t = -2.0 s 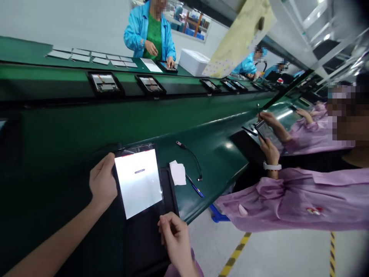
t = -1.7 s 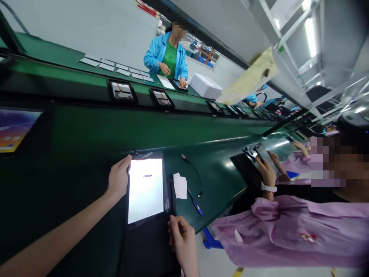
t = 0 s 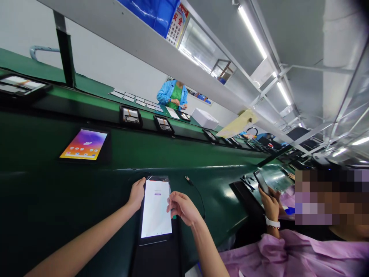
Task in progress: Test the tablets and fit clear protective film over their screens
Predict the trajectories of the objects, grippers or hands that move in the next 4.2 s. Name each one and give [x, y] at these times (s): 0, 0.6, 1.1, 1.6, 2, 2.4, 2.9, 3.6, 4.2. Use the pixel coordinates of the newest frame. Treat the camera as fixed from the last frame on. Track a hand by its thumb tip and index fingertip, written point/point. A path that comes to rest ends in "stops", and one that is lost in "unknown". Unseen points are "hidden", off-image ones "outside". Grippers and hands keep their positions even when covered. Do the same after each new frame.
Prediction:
right hand: [169, 195]/[171, 200] [176, 183]/[179, 188] [179, 184]/[183, 190] [176, 207]/[170, 212] [171, 212]/[170, 205] [173, 213]/[173, 209] [192, 227]/[193, 219] [177, 240]/[165, 225] [166, 231]/[158, 227]

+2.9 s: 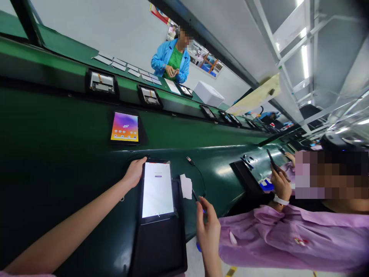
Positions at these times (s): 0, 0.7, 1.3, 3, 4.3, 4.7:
black tablet: [157, 190] [157, 191] [157, 191] [165, 206] [165, 223] [167, 225]
black tablet: [125, 128] [125, 128] [125, 128] [125, 128] [168, 127] [147, 149]
clear protective film: [157, 190] [157, 191] [157, 191] [165, 206] [165, 223] [167, 225]
left hand: [148, 155]/[151, 160] [146, 155]/[149, 162] [145, 155]/[149, 162] [155, 164]/[153, 177] [158, 118]/[155, 120] unknown
right hand: [193, 207]/[194, 200] [178, 219]/[166, 206] [167, 213]/[158, 209] [188, 202]/[173, 199] [188, 207]/[178, 218] [190, 225]/[187, 211]

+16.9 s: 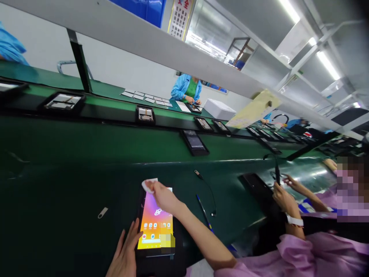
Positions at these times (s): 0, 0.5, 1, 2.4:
white wiping cloth: [149, 185] [168, 249] [208, 195] [208, 195]
right hand: [154, 193]/[152, 194] [176, 240]/[172, 235] [210, 201]/[213, 192] [176, 210]/[181, 194]

